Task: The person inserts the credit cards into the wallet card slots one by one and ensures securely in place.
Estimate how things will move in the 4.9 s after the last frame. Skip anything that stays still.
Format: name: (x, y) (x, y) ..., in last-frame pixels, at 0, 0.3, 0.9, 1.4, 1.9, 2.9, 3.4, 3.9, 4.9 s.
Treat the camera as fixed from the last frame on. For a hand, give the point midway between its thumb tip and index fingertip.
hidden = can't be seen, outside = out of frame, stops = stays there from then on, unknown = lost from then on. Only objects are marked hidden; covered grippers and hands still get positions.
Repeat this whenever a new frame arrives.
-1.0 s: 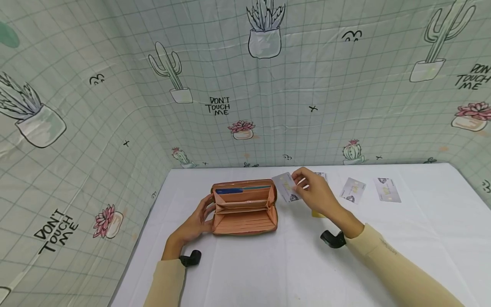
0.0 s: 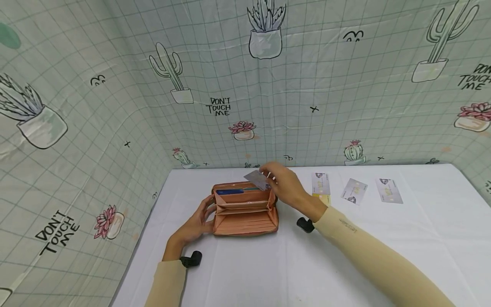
silver credit card: (259, 180) (258, 182) (257, 184) (257, 186) (257, 187) (255, 189) (256, 190) hidden hidden
right hand: (264, 175) (262, 176) (260, 179) (258, 185) (259, 186) (257, 191) (259, 194) (271, 199) (277, 219)

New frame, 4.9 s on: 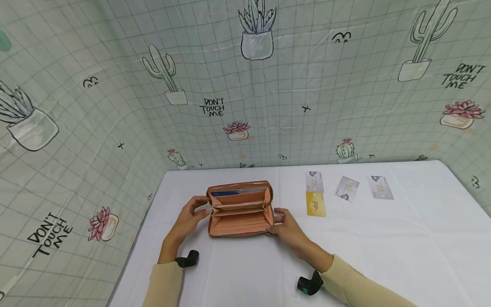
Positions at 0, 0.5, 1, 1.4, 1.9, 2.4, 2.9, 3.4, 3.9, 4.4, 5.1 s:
left hand: (212, 204) (213, 192) (215, 197) (218, 203) (220, 206) (228, 209) (232, 194) (227, 198) (223, 190) (219, 197) (218, 198)
right hand: (272, 218) (272, 217) (276, 204) (279, 202) (277, 209) (279, 200) (276, 206) (275, 199) (272, 201) (276, 207) (275, 194)

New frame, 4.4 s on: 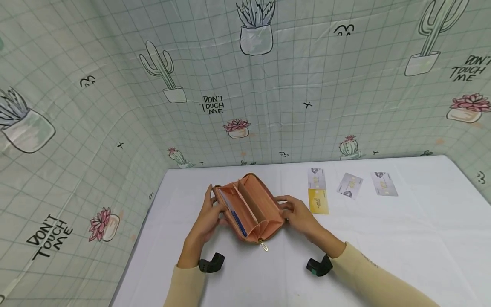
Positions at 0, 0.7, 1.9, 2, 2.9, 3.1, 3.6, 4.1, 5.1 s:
left hand: (220, 194) (219, 196) (225, 201) (225, 202) (225, 209) stops
right hand: (278, 205) (277, 191) (277, 182) (277, 182) (274, 183) (274, 184) (291, 188) (325, 191) (318, 196)

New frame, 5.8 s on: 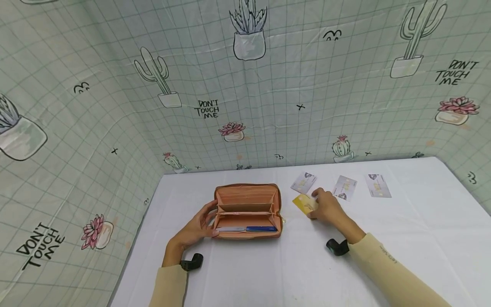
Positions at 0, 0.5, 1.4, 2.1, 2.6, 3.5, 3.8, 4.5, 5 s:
gold credit card: (305, 205) (311, 204) (284, 189) (247, 184) (234, 183) (232, 187) (232, 189) stops
right hand: (312, 204) (315, 199) (292, 187) (257, 182) (243, 181) (236, 181) (234, 185) (232, 188) (231, 189)

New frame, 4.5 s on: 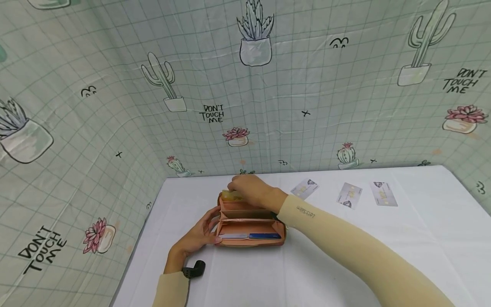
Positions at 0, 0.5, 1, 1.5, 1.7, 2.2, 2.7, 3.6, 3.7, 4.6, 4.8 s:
right hand: (235, 193) (234, 194) (236, 199) (240, 202) (242, 201) (281, 182) (312, 182) (307, 186) (306, 187) (308, 192) (310, 190)

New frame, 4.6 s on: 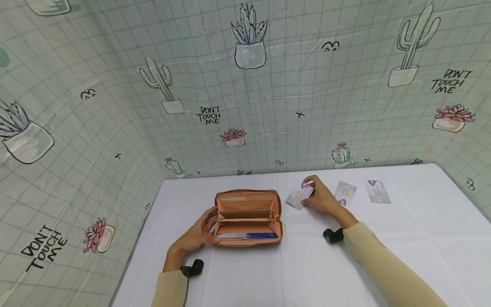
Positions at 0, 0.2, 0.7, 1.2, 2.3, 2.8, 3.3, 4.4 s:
silver credit card: (300, 196) (302, 195) (303, 189) (289, 184) (264, 188) (264, 190) (262, 192) (260, 194)
right hand: (304, 192) (306, 189) (310, 182) (295, 176) (267, 181) (265, 183) (261, 185) (257, 189)

